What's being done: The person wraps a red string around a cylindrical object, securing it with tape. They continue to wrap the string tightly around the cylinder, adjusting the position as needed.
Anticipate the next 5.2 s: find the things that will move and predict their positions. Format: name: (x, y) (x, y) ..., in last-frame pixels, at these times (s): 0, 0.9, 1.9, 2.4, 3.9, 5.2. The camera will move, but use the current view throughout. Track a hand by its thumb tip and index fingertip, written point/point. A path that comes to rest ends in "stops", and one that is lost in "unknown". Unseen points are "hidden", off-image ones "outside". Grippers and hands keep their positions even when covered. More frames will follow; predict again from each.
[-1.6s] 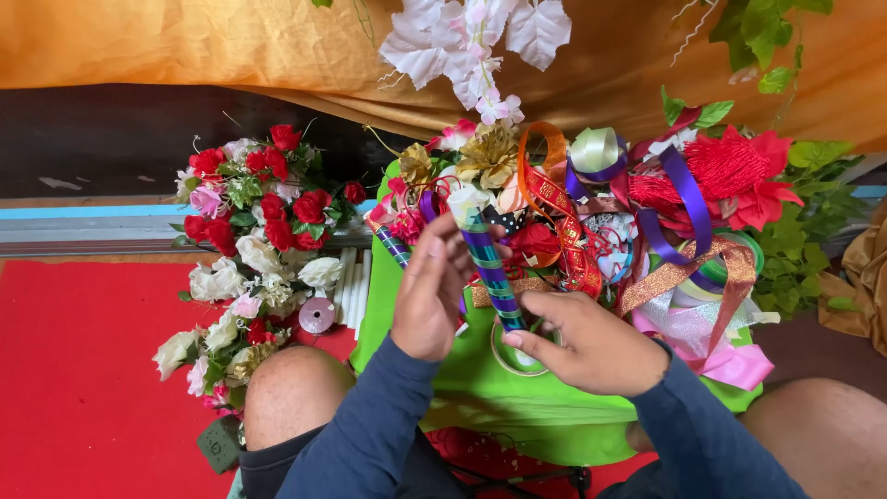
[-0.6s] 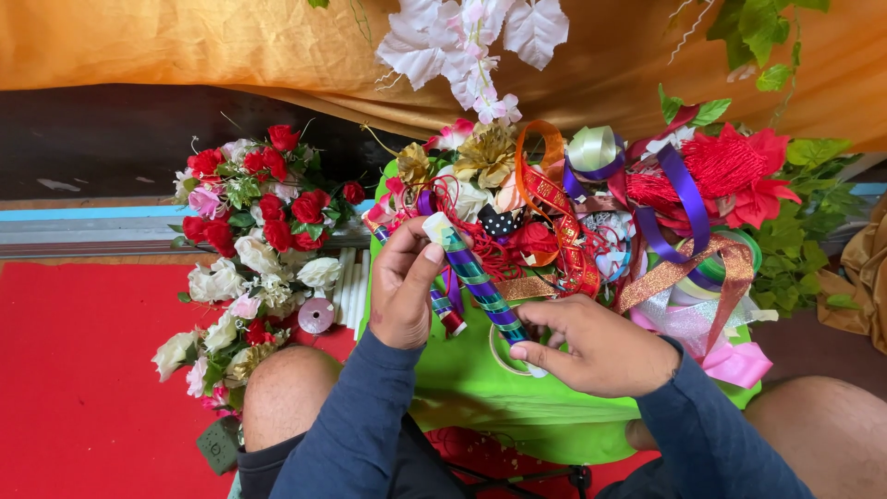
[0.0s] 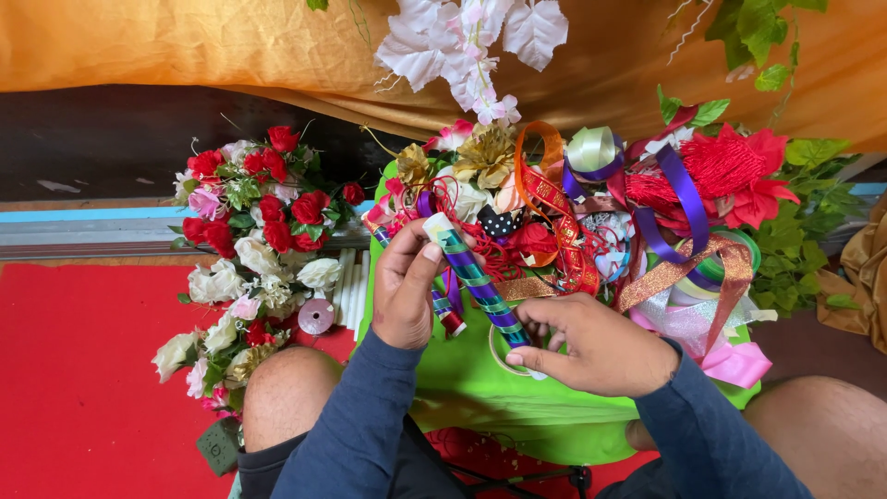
white tube wrapped in purple and green ribbon: (482, 291) (461, 243) (454, 251) (467, 274) (396, 289) (410, 279)
red string: (446, 205) (446, 205) (446, 205) (446, 205) (446, 205) (472, 256)
left hand: (436, 249)/(454, 228) (477, 253)/(479, 253) (490, 265)/(477, 227) (507, 289)/(488, 249) (395, 238)/(412, 234) (418, 226)/(430, 224)
right hand: (517, 354)/(518, 341) (622, 246)/(607, 210) (558, 288)/(574, 268) (586, 277)/(563, 246) (593, 347)/(600, 348) (492, 298)/(496, 284)

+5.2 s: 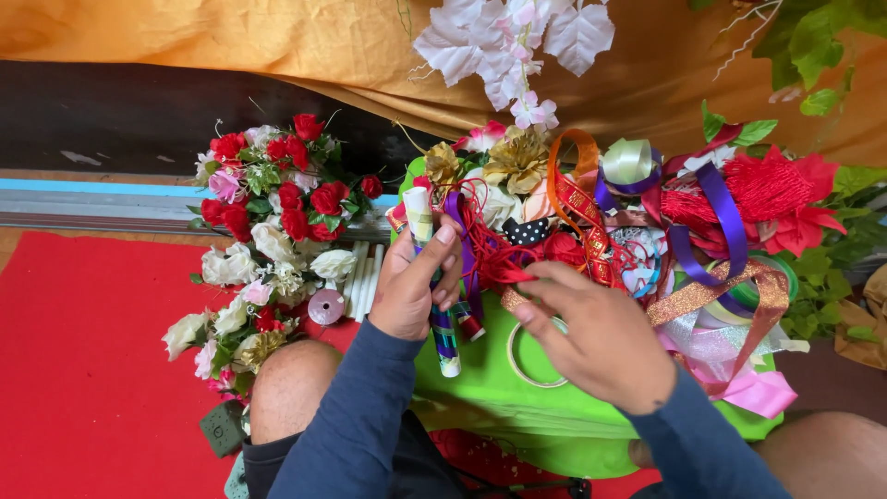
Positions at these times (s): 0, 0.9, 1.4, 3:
white tube wrapped in purple and green ribbon: (434, 281) (471, 259) (473, 264) (466, 296)
red string: (502, 263) (701, 232) (696, 231) (826, 323)
left hand: (447, 228)/(458, 227) (507, 272)/(494, 241) (510, 265)/(499, 268) (513, 301)/(516, 296)
right hand: (517, 307)/(519, 292) outside/(777, 259) (766, 307)/(729, 246) outside/(862, 273)

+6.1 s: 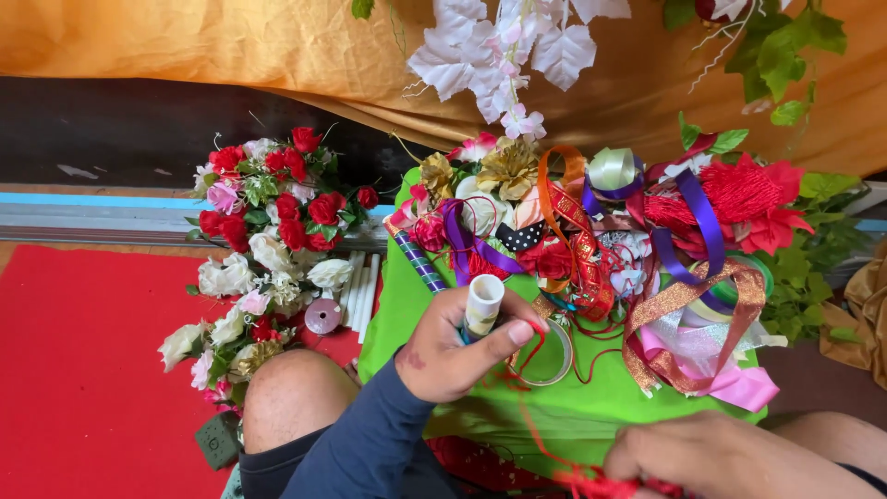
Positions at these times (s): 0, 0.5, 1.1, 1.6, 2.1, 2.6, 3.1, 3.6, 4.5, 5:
white tube wrapped in purple and green ribbon: (478, 316) (428, 315) (461, 331) (463, 316) (466, 308) (500, 332) (484, 315) (520, 345) (515, 338) (476, 331)
red string: (596, 478) (760, 408) (526, 453) (675, 334) (571, 386) (546, 356) (543, 346) (581, 363) (586, 358) (583, 366)
left hand: (529, 328)/(538, 329) (458, 286)/(475, 278) (520, 342)/(526, 339) (518, 330)/(512, 327) (521, 307)/(524, 304) (557, 343)/(553, 327) (532, 312)/(533, 311) (562, 363)/(565, 341) (558, 355)/(553, 369) (521, 314)/(545, 296)

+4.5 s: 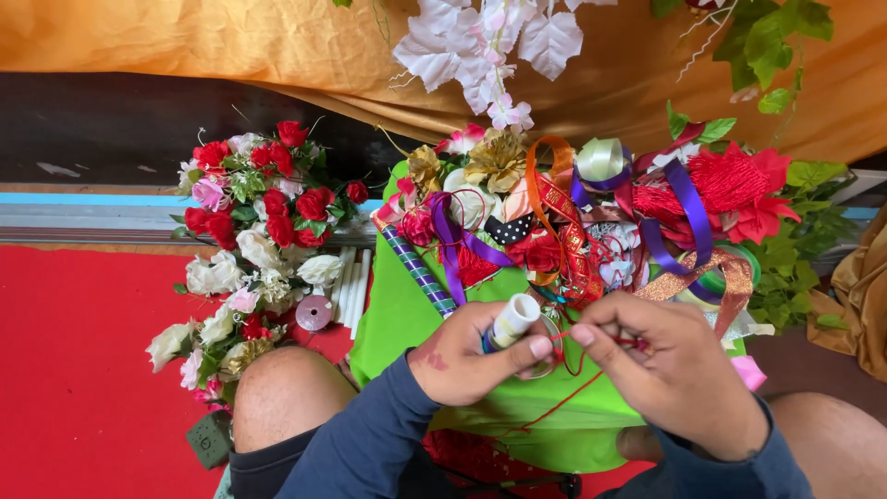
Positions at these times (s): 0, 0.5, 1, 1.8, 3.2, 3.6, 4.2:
white tube wrapped in purple and green ribbon: (504, 330) (465, 324) (393, 291) (415, 297) (491, 318) (423, 304) (441, 302)
red string: (575, 349) (572, 357) (622, 287) (641, 289) (554, 351) (625, 335) (622, 334)
left hand: (547, 347)/(543, 360) (509, 306)/(534, 288) (379, 234)/(393, 251) (436, 256)/(438, 275) (538, 332)/(534, 342) (456, 264)/(465, 277) (477, 274)/(484, 280)
right hand: (577, 331)/(585, 346) (577, 361)/(578, 368) (847, 373)/(858, 388) (759, 367)/(778, 360) (604, 343)/(613, 362) (785, 403)/(769, 394) (647, 369)/(649, 391)

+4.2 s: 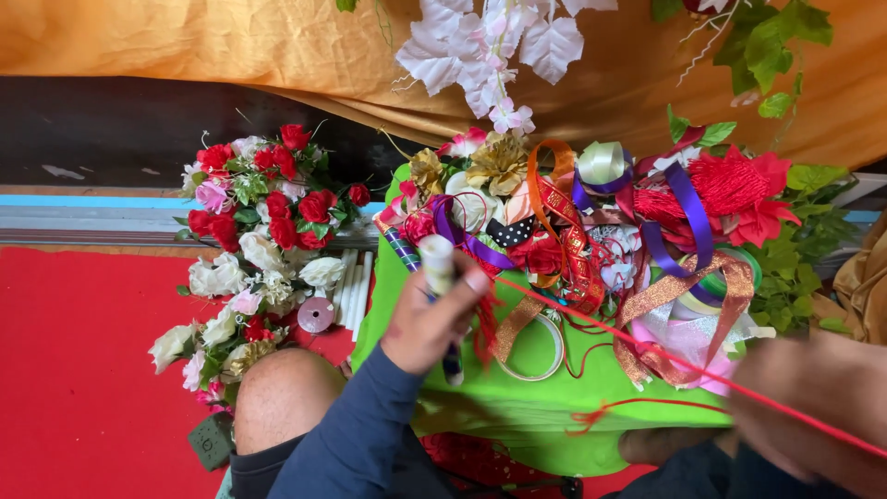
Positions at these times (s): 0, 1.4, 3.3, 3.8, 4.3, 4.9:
white tube wrapped in purple and green ribbon: (443, 305) (385, 290) (428, 303) (487, 371) (505, 431) (511, 334)
red string: (624, 337) (571, 339) (611, 331) (577, 428) (580, 396) (583, 363)
left hand: (480, 277)/(487, 283) (355, 232)/(374, 238) (463, 277)/(466, 255) (537, 409)/(556, 389) (574, 491)/(532, 458) (528, 333)/(535, 330)
right hand: (649, 372)/(650, 394) outside/(768, 481) unknown

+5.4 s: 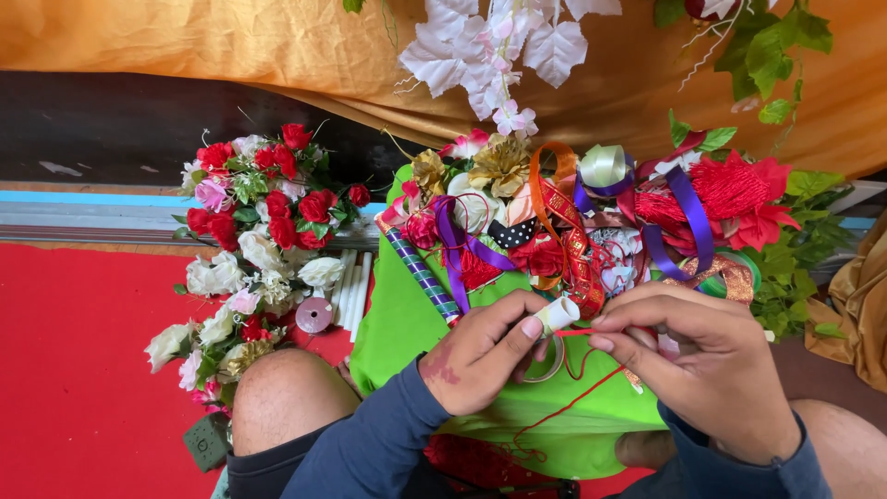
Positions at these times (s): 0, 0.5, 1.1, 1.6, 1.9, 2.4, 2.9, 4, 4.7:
white tube wrapped in purple and green ribbon: (524, 333) (511, 340) (476, 329) (468, 330) (467, 330) (462, 327) (460, 326) (466, 331) (474, 337)
red string: (589, 347) (587, 368) (586, 346) (585, 347) (580, 349) (580, 354) (583, 342) (579, 344) (580, 364)
left hand: (537, 322)/(556, 327) (555, 343)/(550, 333) (549, 333)/(538, 313) (541, 329)/(535, 319) (525, 332)/(533, 317) (541, 331)/(520, 329) (540, 331)/(517, 328) (543, 328)/(522, 326) (565, 360)/(539, 348)
right hand: (592, 340)/(597, 326) (575, 335)/(576, 325) (559, 326)/(565, 329) (559, 332)/(561, 331) (559, 331)/(560, 328) (555, 335)/(557, 330) (592, 347)/(590, 347) (559, 334)/(563, 332) (584, 330)/(577, 327)

